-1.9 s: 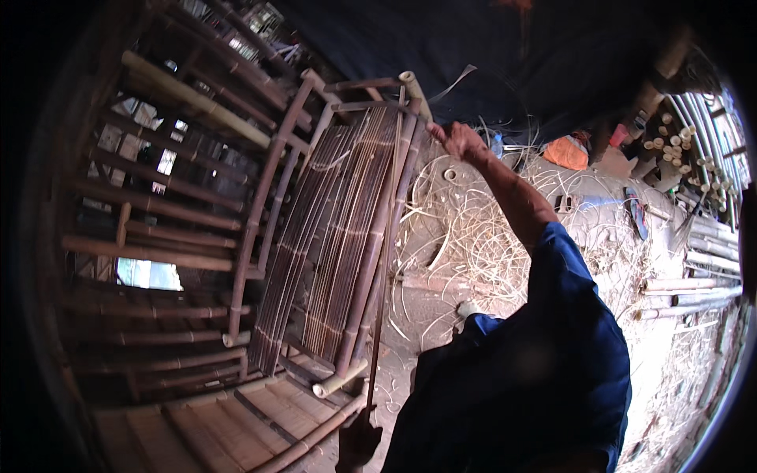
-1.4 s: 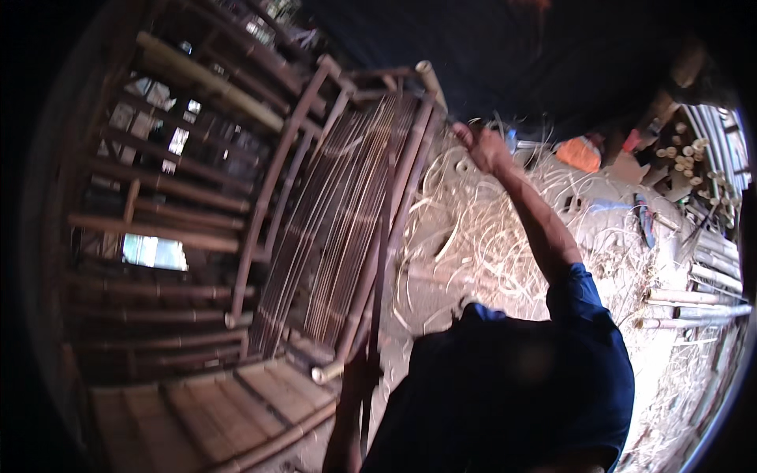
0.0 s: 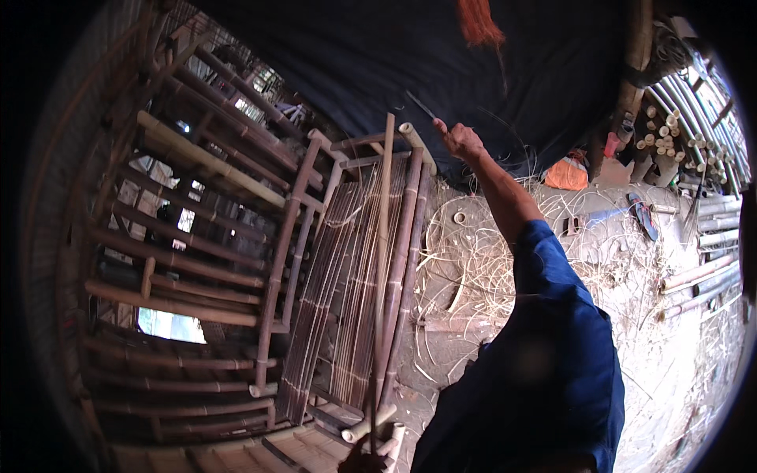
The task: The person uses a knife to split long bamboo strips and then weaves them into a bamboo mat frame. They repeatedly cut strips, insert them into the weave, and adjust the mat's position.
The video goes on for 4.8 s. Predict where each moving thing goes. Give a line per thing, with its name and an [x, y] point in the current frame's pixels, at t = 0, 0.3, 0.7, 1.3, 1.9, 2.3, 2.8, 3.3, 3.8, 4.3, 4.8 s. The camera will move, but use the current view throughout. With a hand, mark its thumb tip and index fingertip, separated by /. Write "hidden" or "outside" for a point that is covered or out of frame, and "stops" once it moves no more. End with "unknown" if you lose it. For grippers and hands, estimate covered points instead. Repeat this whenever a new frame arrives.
large knife with dark handle: [431, 115] [373, 310] [372, 253] [426, 118] [392, 260] [415, 165] [402, 277] [461, 94] [407, 257] [419, 240] [435, 268]
long thin bamboo strip: [381, 290] [356, 321] [372, 317] [413, 320] [387, 321] [398, 316] [389, 316] [412, 294] [403, 339] [396, 341] [389, 306]
left hand: [389, 423]/[374, 404] [366, 332]/[364, 323] [391, 362]/[387, 347] [405, 434]/[388, 413] [404, 354]/[389, 331] [411, 428]/[395, 400] [406, 435]/[390, 408] [409, 459]/[395, 441] [415, 415]/[400, 390] [419, 436]/[402, 416] [412, 404]/[396, 388]
right hand: [435, 118]/[455, 140] [384, 315]/[397, 300] [383, 259]/[407, 257] [429, 126]/[455, 137] [401, 269]/[423, 275] [424, 172]/[442, 179] [416, 283]/[429, 270] [466, 101]/[481, 122] [417, 262]/[428, 256] [425, 245]/[446, 252] [429, 267]/[438, 279]

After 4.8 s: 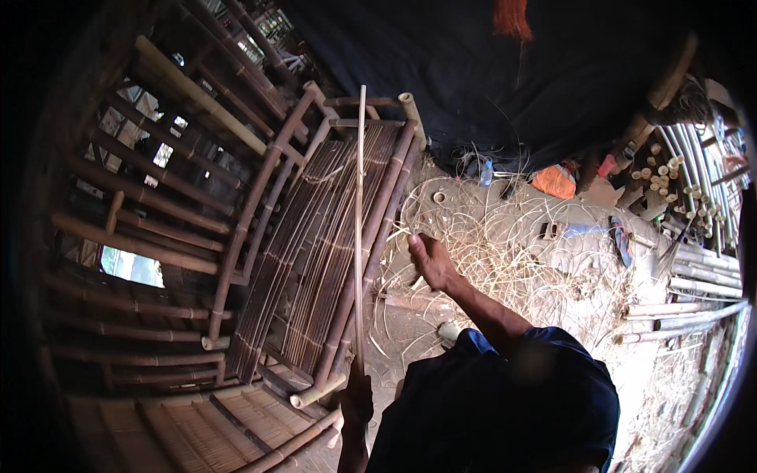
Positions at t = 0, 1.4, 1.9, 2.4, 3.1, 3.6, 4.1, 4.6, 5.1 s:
large knife with dark handle: [414, 240] [410, 321] [421, 297] [442, 268] [475, 260] [444, 270] [421, 297] [513, 203] [414, 351]
long thin bamboo strip: [358, 272] [398, 346] [383, 348] [401, 341] [409, 353] [412, 365] [417, 357] [343, 356] [301, 440]
left hand: [370, 379]/[355, 360] [387, 439]/[376, 422] [378, 450]/[369, 434] [384, 447]/[377, 432] [388, 452]/[383, 438] [387, 464]/[383, 452] [391, 448]/[393, 443] [356, 454]/[360, 455] [299, 434]/[300, 405]
right hand: [410, 238]/[414, 252] [429, 316]/[443, 305] [439, 293]/[444, 285] [459, 275]/[464, 275] [465, 266]/[482, 264] [437, 296]/[437, 295] [438, 307]/[440, 305] [506, 233]/[522, 229] [405, 372]/[414, 375]

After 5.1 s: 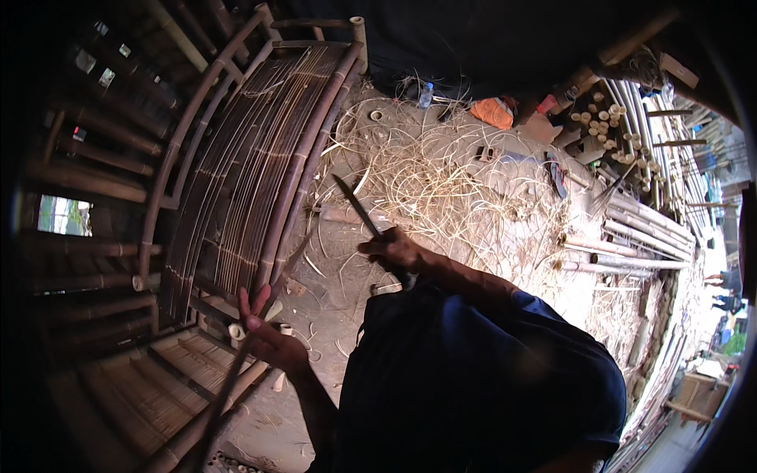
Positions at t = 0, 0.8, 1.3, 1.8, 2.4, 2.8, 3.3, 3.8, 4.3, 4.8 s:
large knife with dark handle: [369, 225] [368, 115] [374, 142] [371, 110] [409, 97] [368, 146] [411, 85] [424, 73] [415, 176] [429, 125]
long thin bamboo strip: [248, 337] [347, 179] [344, 187] [347, 195] [386, 157] [353, 152] [364, 161] [367, 182] [383, 186] [391, 186]
left hand: [246, 322]/[244, 289] [354, 219]/[353, 208] [358, 225]/[350, 202] [354, 259]/[347, 230] [337, 230]/[332, 215] [355, 169]/[358, 164] [360, 213]/[350, 202] [345, 268]/[340, 254] [376, 221]/[377, 225] [346, 305]/[350, 314]
right hand: [361, 248]/[369, 258] [380, 124]/[393, 136] [377, 150]/[401, 143] [381, 114]/[397, 131] [396, 101]/[396, 114] [381, 151]/[397, 139] [418, 100]/[440, 98] [426, 74]/[445, 92] [399, 186]/[397, 200] [419, 114]/[422, 136]

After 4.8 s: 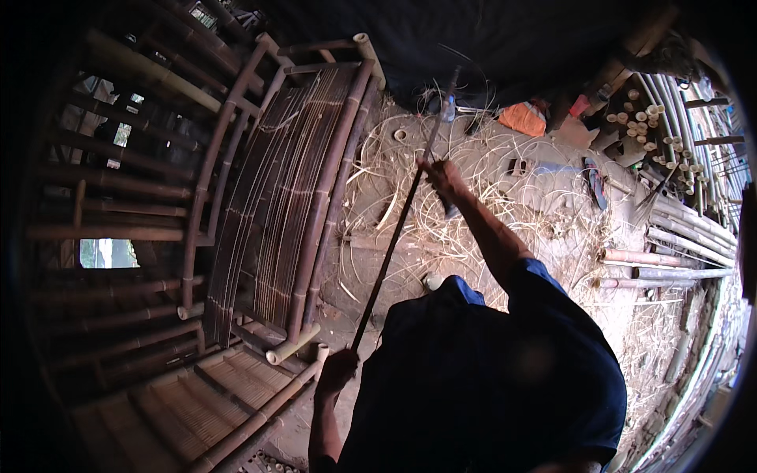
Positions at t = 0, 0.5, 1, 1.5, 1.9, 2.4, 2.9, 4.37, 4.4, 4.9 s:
large knife with dark handle: [434, 168] [360, 259] [378, 187] [449, 114] [374, 183] [378, 173] [434, 102] [376, 257] [384, 241] [408, 182]
long thin bamboo strip: [393, 246] [358, 245] [355, 240] [387, 226] [365, 219] [356, 241] [379, 245] [371, 247] [374, 247] [377, 256]
left hand: [354, 358]/[358, 365] [377, 254]/[373, 255] [367, 287]/[361, 273] [363, 364]/[351, 339] [368, 236]/[372, 227] [356, 290]/[363, 293] [359, 338]/[357, 319] [365, 285]/[362, 291] [366, 287]/[362, 294] [353, 344]/[354, 337]
right hand: [420, 159]/[429, 179] [377, 268]/[389, 252] [384, 200]/[405, 202] [448, 106]/[440, 134] [361, 199]/[374, 214] [395, 176]/[425, 186] [446, 112]/[454, 121] [386, 258]/[408, 251] [388, 249]/[412, 248] [414, 176]/[434, 168]

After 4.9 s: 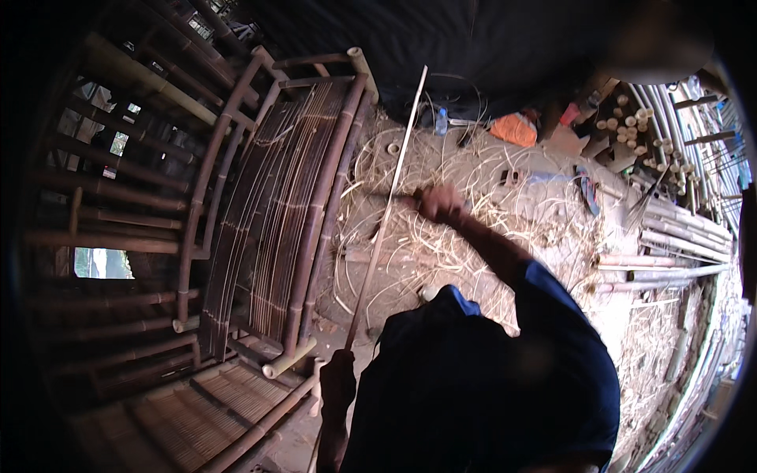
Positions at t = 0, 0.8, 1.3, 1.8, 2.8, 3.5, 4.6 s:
large knife with dark handle: [400, 196] [411, 170] [435, 147] [412, 228] [393, 224] [382, 201] [444, 99]
long thin bamboo strip: [371, 270] [389, 243] [382, 278] [357, 270] [371, 273] [373, 241] [357, 298]
left hand: [351, 357]/[351, 351] [378, 276]/[383, 267] [360, 338]/[362, 334] [358, 328]/[360, 318] [373, 315]/[371, 315] [372, 267]/[372, 258] [349, 378]/[350, 368]
right hand: [406, 190]/[425, 182] [399, 177]/[403, 189] [426, 156]/[453, 146] [400, 226]/[398, 230] [396, 231]/[418, 236] [369, 204]/[374, 214] [448, 109]/[462, 121]

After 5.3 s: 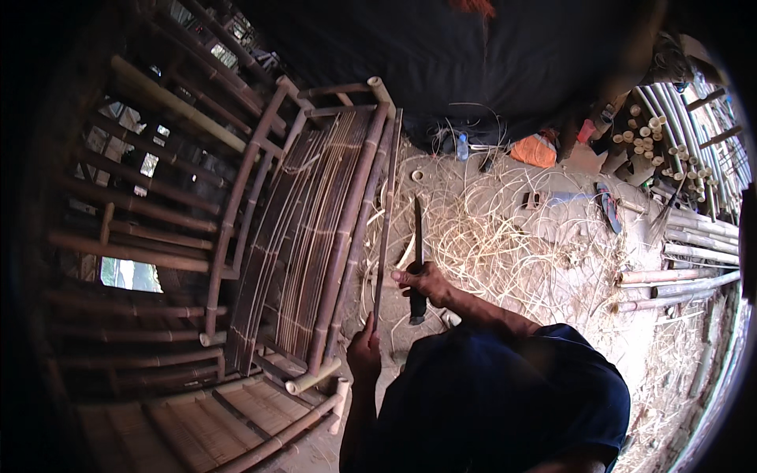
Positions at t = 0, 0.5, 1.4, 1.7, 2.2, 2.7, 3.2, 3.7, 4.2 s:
large knife with dark handle: [419, 258] [341, 291] [542, 347] [530, 342] [444, 374] [443, 333] [457, 347] [496, 293] [494, 299]
long thin bamboo strip: [380, 278] [230, 268] outside outside [473, 466] [539, 424] [526, 410] [416, 431] [432, 323]
left hand: [376, 332]/[370, 314] [81, 120]/[112, 108] outside outside outside outside outside outside outside
right hand: [394, 273]/[405, 284] [313, 340]/[338, 338] [535, 364]/[543, 350] [527, 359]/[531, 348] [475, 403]/[490, 380] [475, 359]/[480, 333] [482, 368]/[481, 352] [484, 317]/[482, 313] [487, 329]/[461, 314]

